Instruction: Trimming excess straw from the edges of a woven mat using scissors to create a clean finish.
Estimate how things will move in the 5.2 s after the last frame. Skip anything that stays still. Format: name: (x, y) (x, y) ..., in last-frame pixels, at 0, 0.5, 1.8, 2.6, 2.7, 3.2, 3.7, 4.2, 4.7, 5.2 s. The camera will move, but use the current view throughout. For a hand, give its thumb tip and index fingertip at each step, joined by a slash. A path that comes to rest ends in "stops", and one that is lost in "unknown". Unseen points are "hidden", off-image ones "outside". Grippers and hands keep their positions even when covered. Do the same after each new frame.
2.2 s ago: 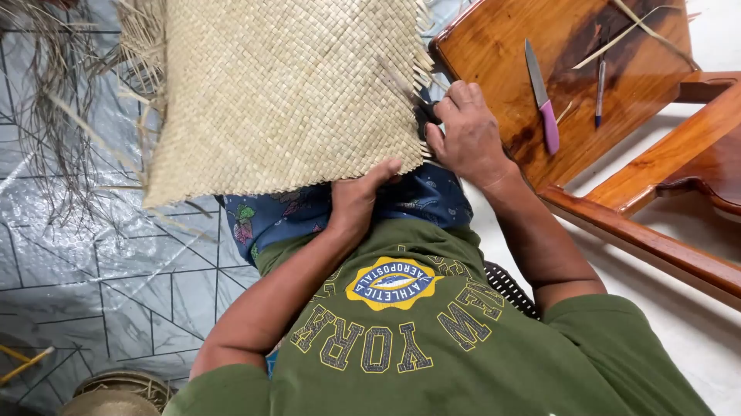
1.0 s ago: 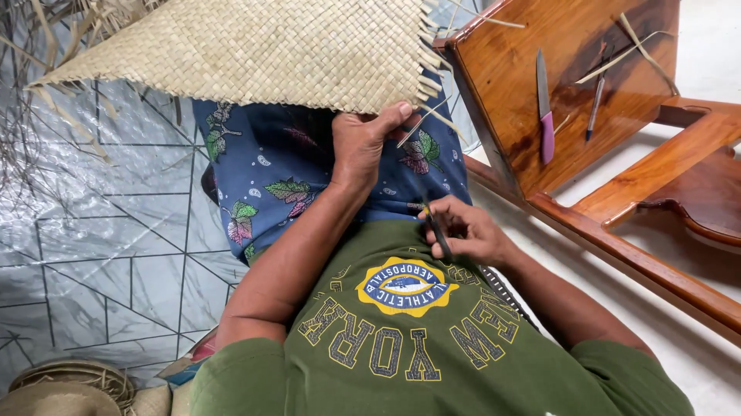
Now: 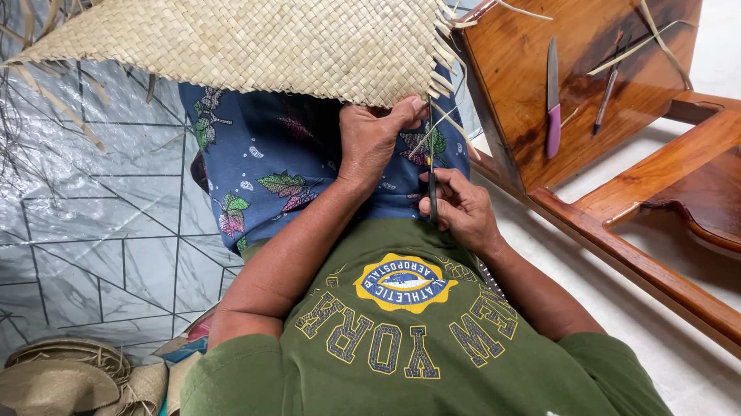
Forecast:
woven straw mat: (278, 44) (279, 47) (279, 41) (272, 33) (280, 26) (285, 16) (279, 16) (283, 19) (285, 22) (289, 21)
black and yellow scissors: (431, 168) (429, 164) (437, 160) (443, 142) (444, 138) (450, 126) (445, 126) stops
right hand: (423, 204)/(424, 178) (419, 197)/(424, 173) (423, 182)/(439, 158) (432, 163)/(445, 130) (437, 163)/(449, 128) (442, 152)/(458, 105) (435, 157)/(450, 116) (418, 167)/(441, 133) (416, 166)/(440, 135) (416, 163)/(443, 130)

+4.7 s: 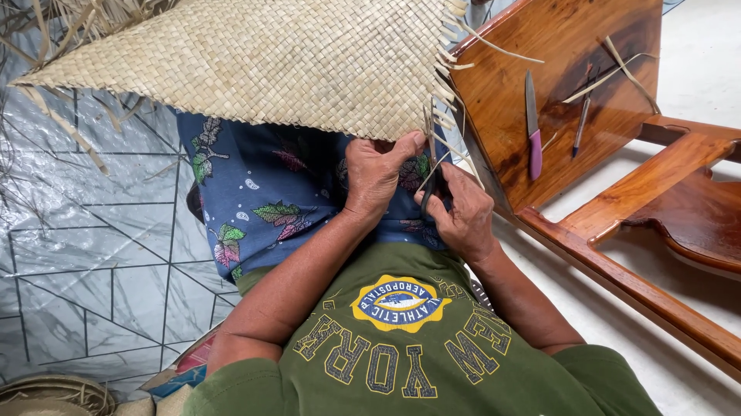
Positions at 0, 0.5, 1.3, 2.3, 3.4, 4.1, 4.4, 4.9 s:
black and yellow scissors: (433, 161) (435, 156) (436, 154) (431, 179) (434, 177) (437, 171) (437, 171) (474, 180)
left hand: (418, 138)/(410, 130) (421, 137)/(416, 137) (419, 140)/(411, 131) (409, 133)/(404, 128) (409, 136)/(404, 130) (412, 133)/(406, 124) (412, 134)/(407, 126) (395, 156)/(395, 156)
right hand: (412, 191)/(433, 163) (412, 189)/(436, 159) (419, 188)/(437, 160) (415, 211)/(432, 177) (418, 204)/(434, 169) (424, 194)/(441, 162) (422, 197)/(440, 163) (462, 214)/(449, 186)

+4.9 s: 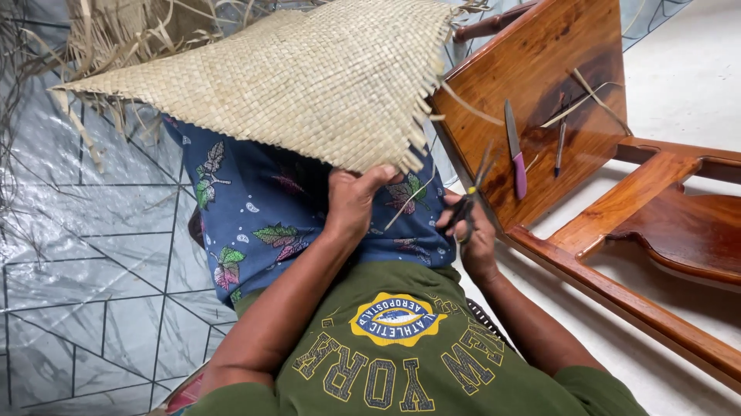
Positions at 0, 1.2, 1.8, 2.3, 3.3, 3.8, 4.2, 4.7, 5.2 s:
woven straw mat: (307, 79) (325, 57) (329, 56) (347, 38) (329, 52) (328, 55) (321, 53) (320, 60) (317, 61)
black and yellow scissors: (471, 192) (418, 99) (446, 74) (575, 105) (443, 176) (447, 171) stops
left hand: (395, 167)/(395, 167) (395, 198)/(396, 208) (418, 157)/(422, 183) (440, 115)/(439, 117) (433, 115)/(434, 123) stops
right hand: (459, 225)/(447, 198) (411, 147)/(405, 121) (442, 127)/(433, 92) (533, 135)/(566, 104) (425, 211)/(432, 190) (426, 200)/(439, 173) (433, 195)/(445, 167) stops

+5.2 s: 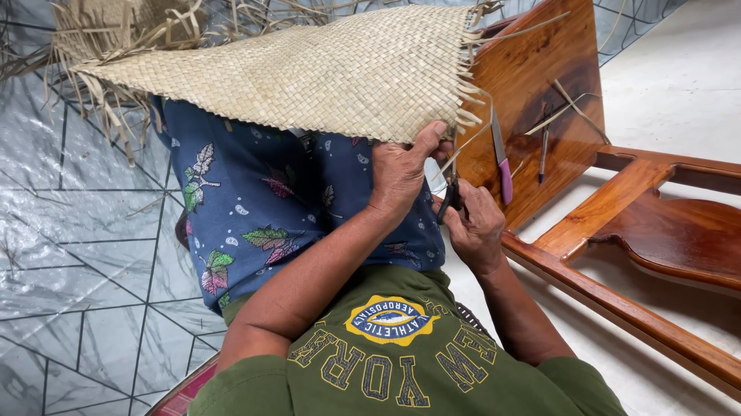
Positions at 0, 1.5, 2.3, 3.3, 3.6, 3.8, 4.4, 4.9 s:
left hand: (442, 130)/(442, 133) (440, 135)/(439, 131) (435, 137)/(433, 134) (436, 142)/(435, 141) (436, 144)/(434, 140) (437, 144)/(433, 141) (437, 147)/(434, 149) (439, 145)/(436, 153)

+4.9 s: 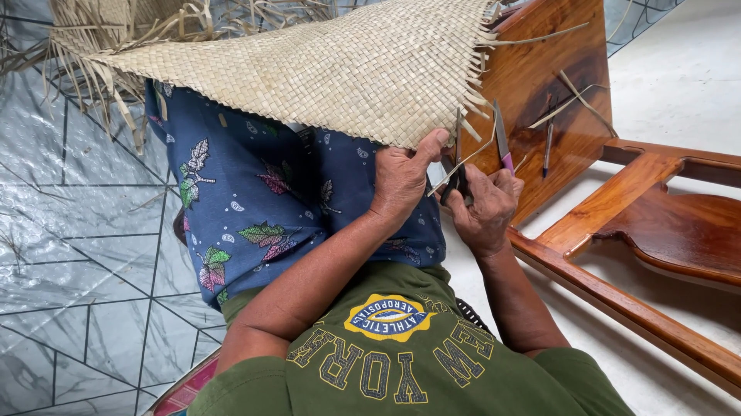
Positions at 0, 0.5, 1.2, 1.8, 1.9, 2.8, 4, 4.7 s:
woven straw mat: (342, 72) (334, 78) (340, 67) (349, 65) (350, 65) (354, 64) stops
black and yellow scissors: (456, 162) (445, 192) (436, 183) (441, 181) (441, 179) (443, 174) (436, 191) (441, 192)
left hand: (440, 140)/(438, 148) (417, 130)/(421, 140) (423, 136)/(418, 158) (427, 136)/(411, 173) (427, 136)/(413, 172) (431, 138)/(427, 162) (432, 137)/(420, 171) (433, 139)/(429, 161)
right hand: (444, 185)/(456, 165) (423, 224)/(439, 188) (420, 220)/(423, 197) (437, 218)/(425, 201) (438, 216)/(424, 200) (437, 211)/(429, 197) (419, 229)/(416, 210) (425, 229)/(423, 210)

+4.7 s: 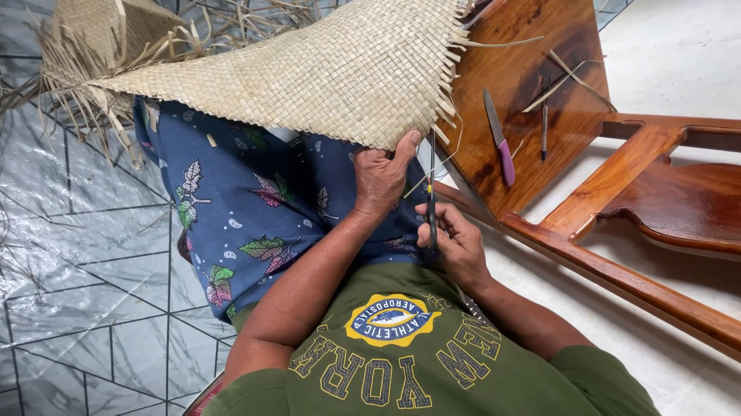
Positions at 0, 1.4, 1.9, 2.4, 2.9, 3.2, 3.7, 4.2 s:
woven straw mat: (326, 75) (329, 72) (331, 71) (333, 71) (339, 70) (344, 69) (348, 69) (344, 63)
black and yellow scissors: (431, 190) (432, 173) (431, 179) (433, 176) (434, 174) stops
left hand: (414, 138)/(414, 160) (417, 136)/(409, 170) (417, 137)/(410, 170) (420, 136)/(410, 169) (426, 143)/(417, 137) (424, 144)/(415, 141) (429, 134)/(420, 163) (423, 139)/(414, 141)
right hand: (418, 229)/(415, 210) (421, 206)/(413, 197) (415, 213)/(421, 191) (420, 212)/(419, 195) (422, 207)/(414, 192) (421, 206)/(412, 193) (421, 206)/(413, 196) (414, 204)/(411, 194)

